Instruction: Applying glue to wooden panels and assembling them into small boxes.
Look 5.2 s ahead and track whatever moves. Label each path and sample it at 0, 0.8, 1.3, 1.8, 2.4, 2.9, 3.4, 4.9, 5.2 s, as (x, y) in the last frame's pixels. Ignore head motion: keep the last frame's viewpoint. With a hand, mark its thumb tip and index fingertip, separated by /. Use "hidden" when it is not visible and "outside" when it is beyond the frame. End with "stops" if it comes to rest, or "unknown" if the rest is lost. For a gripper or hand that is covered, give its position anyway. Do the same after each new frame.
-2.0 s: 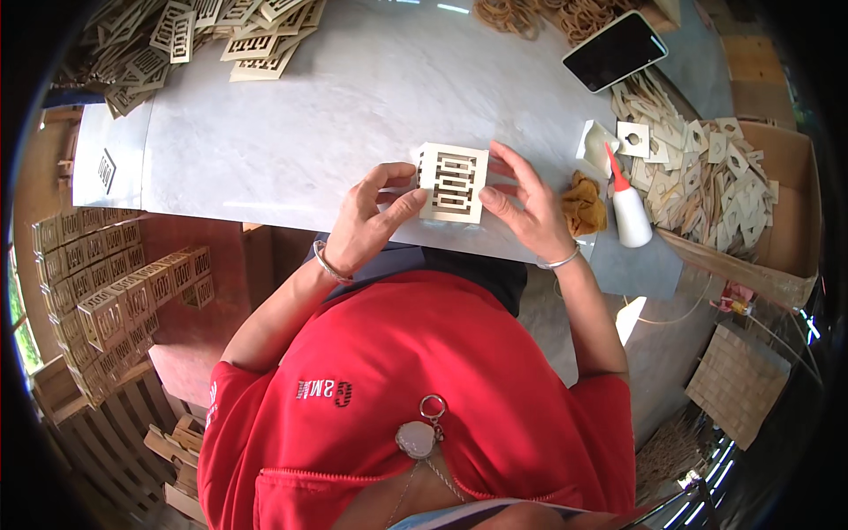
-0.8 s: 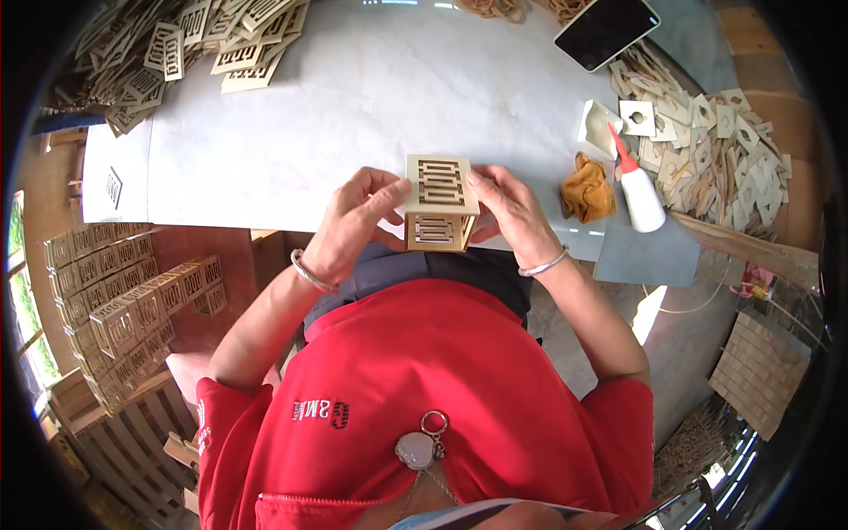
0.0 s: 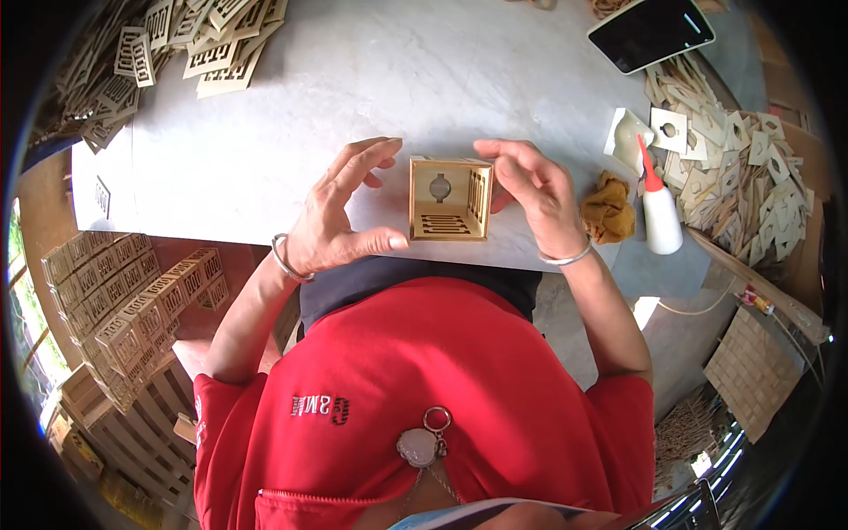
tan rubber band: hidden hidden hidden hidden (530, 46) (474, 202) (445, 139) hidden hidden
tan rubber band: hidden hidden hidden hidden hidden hidden hidden outside (504, 8)
left hand: (408, 237)/(400, 146) (403, 225)/(413, 150) (409, 213)/(418, 131) (386, 225)/(386, 133) (392, 126)/(372, 61) (397, 189)/(371, 207) (360, 207)/(353, 203) (366, 172)/(375, 159) (373, 111)/(369, 78)
right hand: (494, 167)/(482, 153) (473, 223)/(481, 154) (477, 212)/(488, 137) (522, 115)/(523, 83) (537, 56)/(544, 55) (529, 187)/(569, 203) (507, 231)/(528, 223) outside (503, 11)/(506, 9)

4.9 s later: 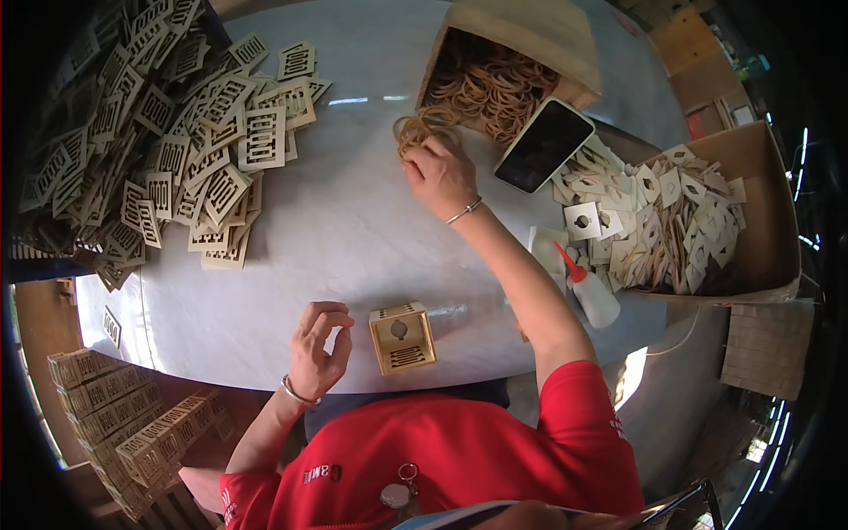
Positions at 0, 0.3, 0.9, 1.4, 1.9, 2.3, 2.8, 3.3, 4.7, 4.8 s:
tan rubber band: (412, 140) (420, 177) (398, 338) (394, 315) (363, 314) (366, 314) (375, 326) hidden hidden hidden
left hand: (343, 332)/(347, 323) (339, 291)/(332, 266) (395, 351)/(398, 319) (383, 379)/(355, 329) (382, 363)/(366, 354) (382, 356)/(375, 360) (384, 360)/(373, 353) (381, 356)/(373, 341) (378, 355)/(375, 301) (378, 353)/(376, 303)
right hand: (409, 162)/(414, 157) (420, 181)/(422, 177) (408, 348)/(409, 339) (445, 362)/(456, 325) (436, 355)/(451, 352) (436, 354)/(447, 352) (438, 347)/(443, 332) (437, 348)/(437, 328) (433, 349)/(428, 296) (433, 346)/(429, 295)

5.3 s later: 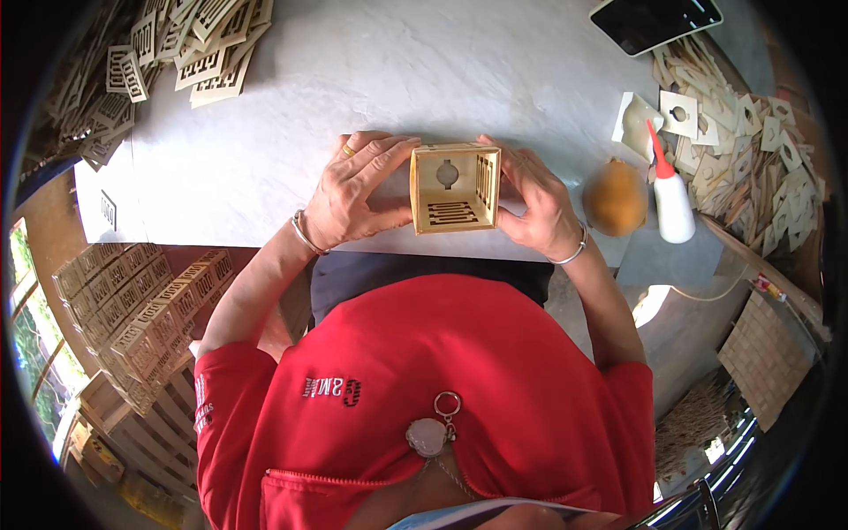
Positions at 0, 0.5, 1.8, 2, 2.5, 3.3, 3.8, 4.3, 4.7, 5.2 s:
small slotted wooden box: (454, 188) (450, 178) (410, 104) (404, 108) (452, 141) (453, 148) (458, 156) (459, 159) (459, 164) (457, 166)
crumpled orange rag: (615, 199) (615, 199) (495, 208) (595, 206) (610, 206) stops
left hand: (411, 210)/(415, 141) (406, 199)/(408, 131) (355, 150)/(402, 134) (360, 159)/(400, 131) (397, 182)/(387, 129) (405, 173)/(407, 159) (415, 102)/(414, 102) (419, 125)/(409, 107) (419, 200)/(413, 110) (412, 192)/(414, 115)
right hand: (484, 208)/(488, 139) (477, 203)/(483, 132) (499, 218)/(491, 201) (582, 222)/(585, 190) (514, 179)/(512, 153) (500, 172)/(495, 153) (492, 98)/(488, 105) (493, 120)/(488, 106) (490, 190)/(493, 109) (486, 184)/(488, 125)

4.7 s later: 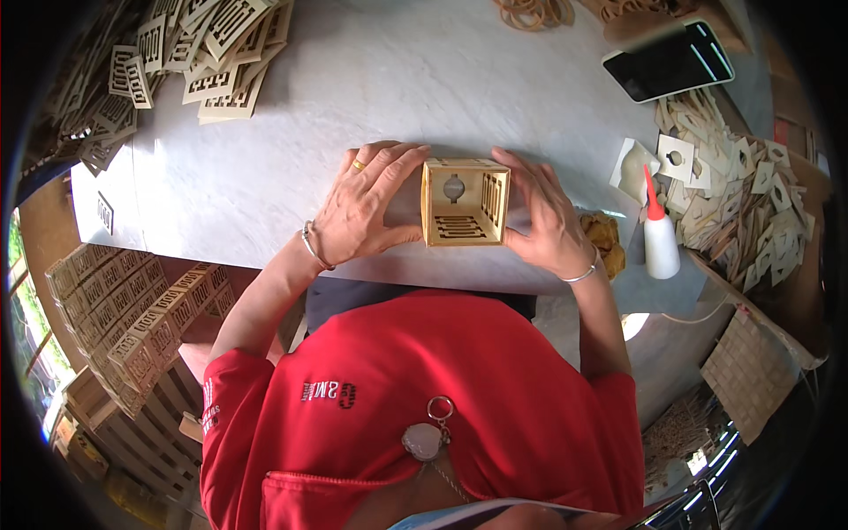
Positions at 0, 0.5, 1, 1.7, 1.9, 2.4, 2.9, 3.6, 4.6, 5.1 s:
small slotted wooden box: (465, 203) (463, 204) (465, 207) (471, 215) (462, 230) (417, 262) (293, 294) (205, 320) (208, 306) (205, 317)
tan rubber band: hidden hidden hidden (473, 177) (460, 190) (422, 221) hidden hidden hidden hidden
tan rubber band: hidden hidden hidden (466, 252) (460, 263) (428, 286) hidden hidden hidden hidden
left hand: (424, 234)/(425, 149) (418, 225)/(426, 153) (419, 233)/(425, 156) (399, 228)/(421, 216) (371, 233)/(401, 213) (334, 264)/(343, 214) (308, 319)/(291, 304) (217, 322)/(214, 325) (220, 304)/(213, 308) (231, 323)/(219, 322)
right hand: (491, 227)/(502, 153) (488, 221)/(496, 167) (493, 224)/(498, 166) (518, 257)/(489, 223) (511, 275)/(481, 237) (481, 280)/(458, 243) (379, 293)/(339, 246) (419, 249)/(403, 220) (424, 244)/(407, 222) (457, 233)/(451, 205)

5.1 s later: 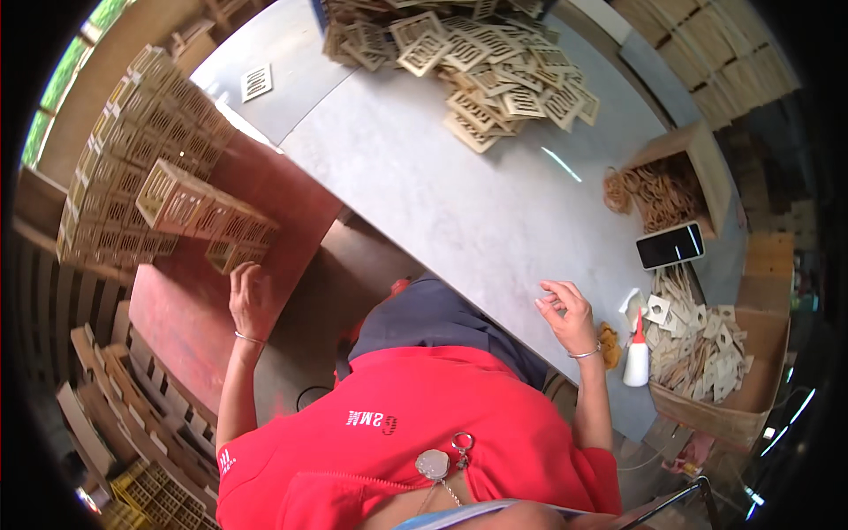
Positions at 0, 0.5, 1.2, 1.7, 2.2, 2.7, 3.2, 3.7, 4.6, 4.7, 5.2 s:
white glue bottle with red nozzle: (637, 359) (637, 359) (626, 360) (628, 360) (648, 375) (652, 345) (649, 320) (651, 312) (658, 336) stops
slotted wooden panel: hidden hidden hidden hidden (539, 217) (572, 292) (567, 298) stops
left hand: (267, 275)/(260, 263) (508, 133)/(508, 116) (547, 134)/(558, 114) (514, 162)/(540, 128) (540, 207)/(537, 211) (561, 277)/(558, 282) (555, 289)/(549, 290) (556, 290)/(548, 289) (556, 289)/(550, 289) stops
right hand: (540, 303)/(543, 285) (635, 352)/(644, 346) (615, 375)/(633, 366) (614, 369)/(635, 363) (654, 392)/(652, 377) (673, 360)/(663, 332) (670, 327)/(665, 303) (667, 323)/(673, 296) (669, 344)/(683, 324) (670, 346)/(681, 327) (671, 345)/(670, 324)

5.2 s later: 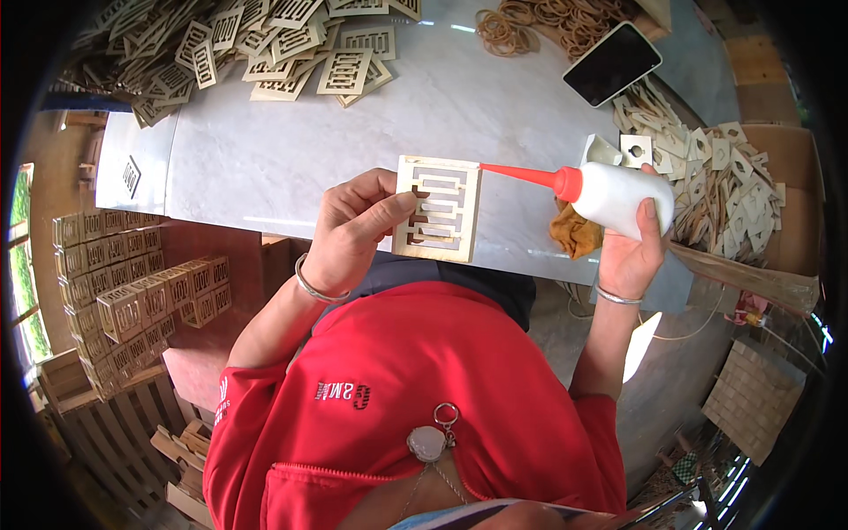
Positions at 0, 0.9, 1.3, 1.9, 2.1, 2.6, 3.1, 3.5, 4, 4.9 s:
white glue bottle with red nozzle: (613, 196) (606, 220) (598, 231) (594, 209) (591, 201) (592, 209) (601, 203) (595, 183) (597, 184) (614, 200)
slotted wooden panel: (436, 209) (430, 204) (421, 197) (345, 167) stops
slotted wooden panel: (344, 72) (344, 72) (344, 72) (344, 72) (344, 72) (328, 63) (399, 129) (447, 181) stops
left hand: (404, 195)/(412, 201) (395, 189)/(406, 194) (387, 181)/(401, 188) (327, 155)/(315, 149) (356, 96)/(334, 88) (334, 73)/(320, 73) (365, 132)/(368, 130) (414, 188)/(413, 182) (411, 191)/(410, 185) (401, 187)/(406, 185)
right hand: (650, 199)/(644, 164) (644, 224)/(637, 177) (638, 238)/(625, 180) (644, 214)/(609, 172) (639, 204)/(608, 168) (641, 217)/(612, 180) (645, 219)/(627, 175) (633, 197)/(642, 151) (632, 194)/(647, 153) (652, 207)/(643, 174)

